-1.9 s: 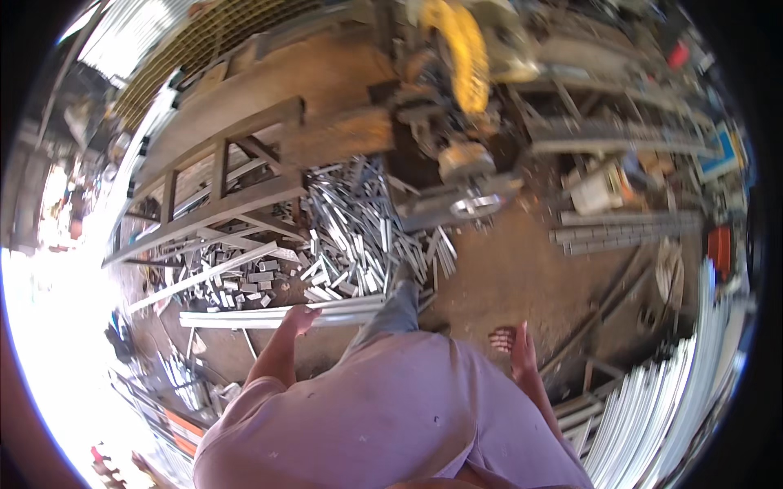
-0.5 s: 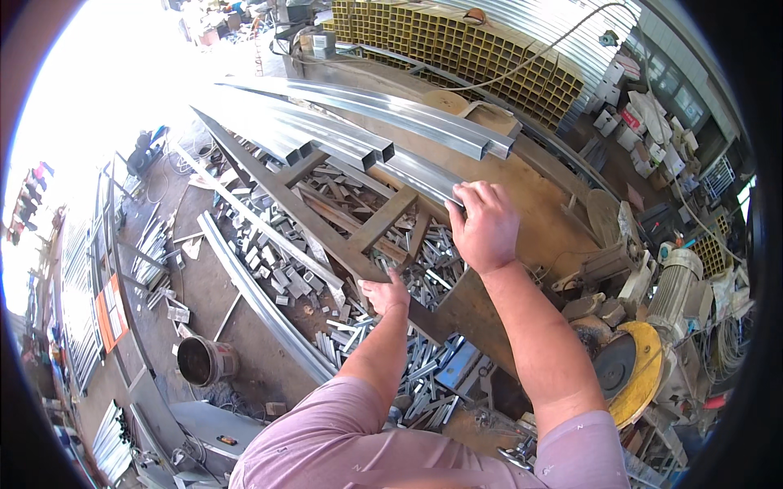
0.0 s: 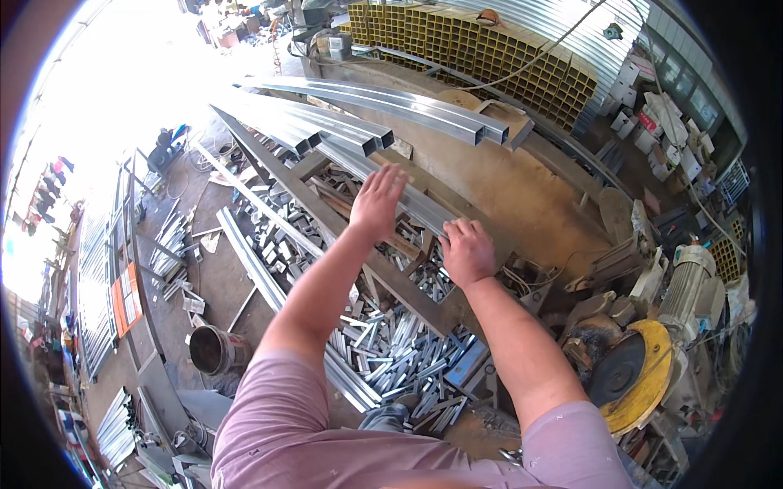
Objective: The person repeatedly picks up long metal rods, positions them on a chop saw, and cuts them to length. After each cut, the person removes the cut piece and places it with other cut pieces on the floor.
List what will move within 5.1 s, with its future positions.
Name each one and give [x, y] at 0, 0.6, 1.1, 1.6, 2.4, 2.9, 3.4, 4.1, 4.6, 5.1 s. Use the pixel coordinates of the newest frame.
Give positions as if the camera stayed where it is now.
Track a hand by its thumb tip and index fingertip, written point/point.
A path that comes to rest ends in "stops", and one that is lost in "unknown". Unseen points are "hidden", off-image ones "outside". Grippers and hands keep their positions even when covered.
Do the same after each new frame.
long square steel tubing: [382, 183] [374, 212] [415, 248] [478, 288] [474, 279] [474, 287] [479, 287] [477, 284] [527, 323] [525, 317]
left hand: [387, 215]/[403, 171] [423, 277]/[438, 264] [506, 355]/[523, 334] [473, 306]/[484, 276] [505, 321]/[515, 297] [508, 332]/[516, 309] [512, 333]/[531, 316] [451, 265]/[465, 250] [529, 336]/[544, 319] [424, 408]/[425, 393]
right hand: [442, 240]/[446, 227] [459, 309]/[470, 296] [520, 355]/[537, 338] [538, 364]/[560, 344] [512, 455]/[521, 455] [504, 450]/[522, 452] [502, 449]/[525, 451] unknown

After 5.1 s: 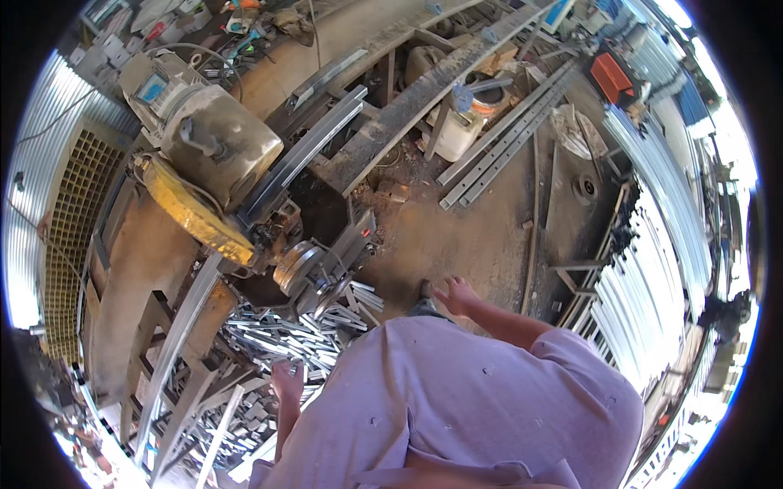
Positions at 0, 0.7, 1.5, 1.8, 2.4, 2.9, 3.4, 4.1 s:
long square steel tubing: [210, 271] [210, 271] [288, 203] [293, 203] [368, 102] [368, 121] [389, 93] [412, 64]
metal vise handwheel: [328, 293] [325, 295] [329, 312] [339, 317] hidden hidden hidden hidden
left hand: [300, 364]/[287, 362] [325, 300]/[303, 306] [327, 331]/[305, 344] [352, 327]/[332, 342] [354, 188]/[336, 182] [364, 122]/[346, 105] [400, 85]/[387, 72] [428, 57]/[417, 47]
right hand: [431, 291]/[446, 279] [403, 198]/[402, 172] [318, 169]/[306, 155] [335, 153]/[322, 140] [455, 45]/[444, 29] [431, 76]/[441, 60] stops

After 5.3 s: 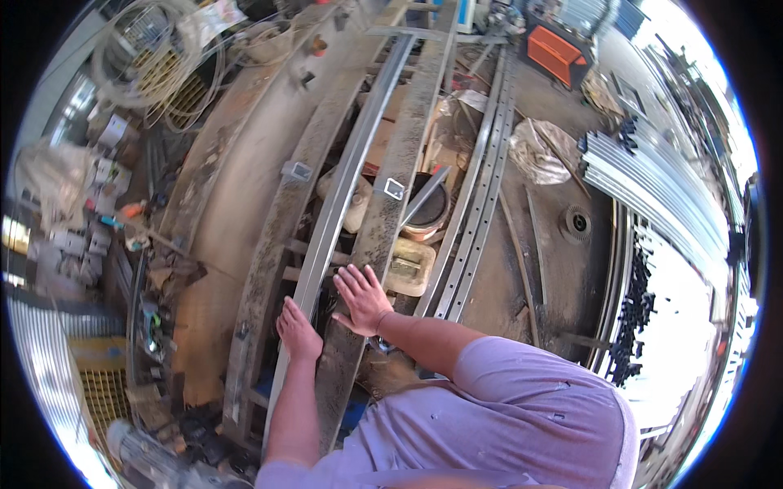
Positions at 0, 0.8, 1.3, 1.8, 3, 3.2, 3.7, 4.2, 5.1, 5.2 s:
long square steel tubing: [314, 269] [284, 413] [281, 421] [284, 417] [286, 400] [288, 395] [283, 399] [284, 404] stops
left hand: [309, 326]/[285, 298] outside outside outside outside outside outside outside stops
right hand: [334, 314]/[337, 274] [305, 372]/[282, 363] [301, 359]/[283, 353] [302, 360]/[286, 355] [301, 366]/[292, 360] [301, 371]/[289, 364] [298, 372]/[286, 367] [299, 367]/[286, 361] stops

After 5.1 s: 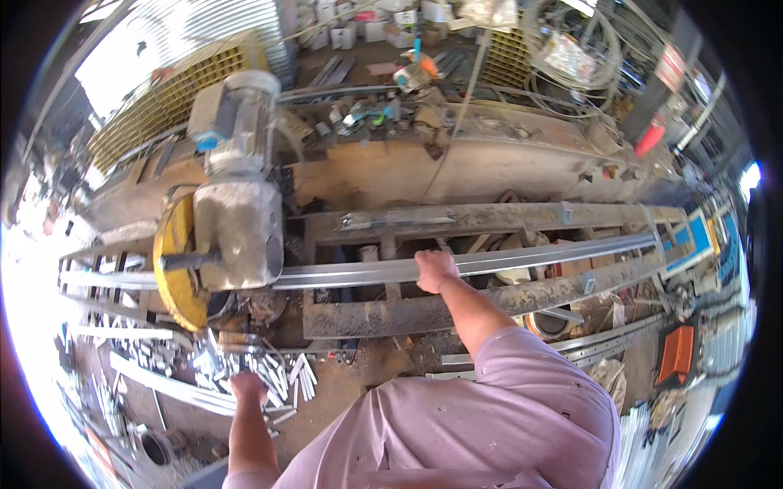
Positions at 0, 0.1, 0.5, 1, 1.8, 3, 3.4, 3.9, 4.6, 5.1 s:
long square steel tubing: [361, 273] [362, 273] [349, 273] [338, 270] [327, 254] [330, 250] [330, 252] [354, 257] [347, 272] [347, 272]
metal vise handwheel: [247, 381] [247, 378] [247, 378] [253, 375] [253, 362] [252, 361] [252, 361] [255, 364] [250, 377] [249, 377]
left hand: [267, 388]/[252, 384] [264, 387]/[254, 384] [265, 387]/[259, 385] [267, 387]/[264, 386] [273, 369]/[273, 371] [272, 365]/[272, 366] [273, 366]/[272, 367] [271, 372]/[270, 373] [265, 384]/[263, 383] [262, 385]/[260, 384]
right hand: [423, 274]/[422, 262] [425, 277]/[424, 262] [427, 274]/[427, 259] [431, 271]/[430, 255] [439, 257]/[436, 241] [440, 252]/[437, 235] [438, 253]/[436, 239] [438, 262]/[435, 244] [430, 273]/[429, 255] [427, 274]/[428, 259]

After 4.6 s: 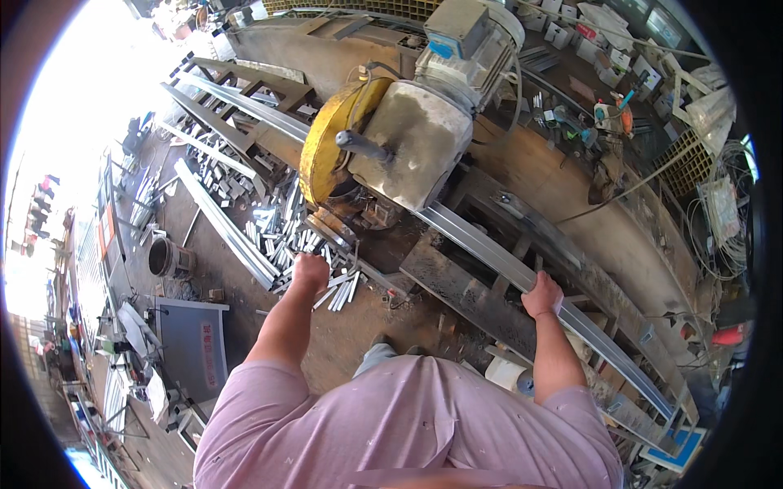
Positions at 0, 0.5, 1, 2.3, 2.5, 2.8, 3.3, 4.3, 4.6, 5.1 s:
long square steel tubing: [465, 237] [468, 237] [471, 241] [470, 238] [471, 239] [473, 238] [541, 294] [541, 294] [541, 294] [588, 337]
metal vise handwheel: [311, 262] [310, 261] [309, 261] [309, 262] [312, 264] [323, 259] [334, 257] [311, 251] hidden hidden
left hand: [319, 277]/[317, 274] [316, 276]/[315, 274] [317, 277]/[313, 272] [317, 276]/[314, 273] [319, 277]/[316, 273] [329, 274]/[327, 271] [343, 273]/[343, 270] [315, 256]/[307, 255] [383, 282]/[390, 261] [441, 255]/[451, 209]
right hand: [527, 292]/[539, 277] [525, 291]/[536, 280] [523, 292]/[534, 278] [524, 292]/[534, 278] [526, 293]/[536, 278] [531, 293]/[544, 274] [495, 345]/[522, 337] [471, 387]/[472, 384] [569, 343]/[556, 338] [571, 311]/[559, 306]

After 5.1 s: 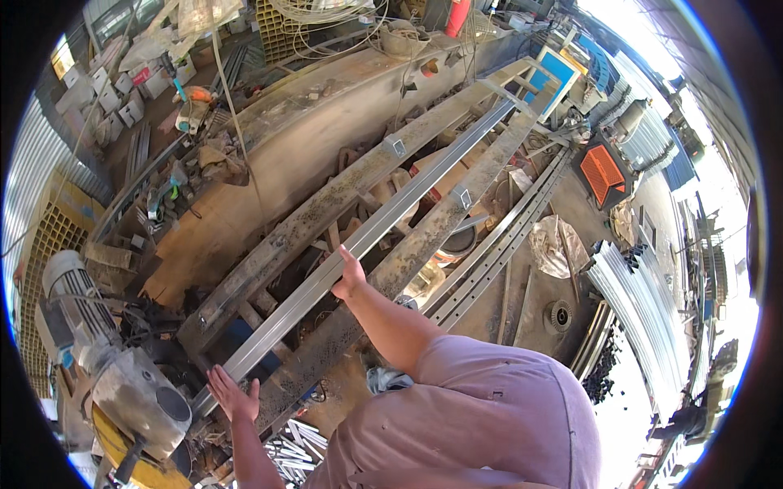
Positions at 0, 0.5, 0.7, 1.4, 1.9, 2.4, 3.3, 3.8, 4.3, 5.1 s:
long square steel tubing: [367, 237] [367, 221] [427, 216] [566, 413] [591, 422] [640, 386] [641, 336] [636, 323] stops
left hand: [256, 382]/[214, 364] [277, 365]/[231, 342] [291, 354]/[256, 324] [274, 422]/[266, 413] [301, 402]/[304, 384] [456, 323]/[473, 299] [553, 273]/[558, 260] [590, 270]/[596, 260] [491, 311]/[488, 302] [405, 403]/[390, 393]
right hand: [340, 245]/[334, 253] [368, 202]/[361, 206] [449, 167]/[439, 168] [576, 359]/[567, 360] [577, 374]/[570, 373] [613, 360]/[607, 358] [590, 401]/[576, 394] [568, 411]/[554, 410] [572, 403]/[558, 403] [543, 401]/[531, 400]

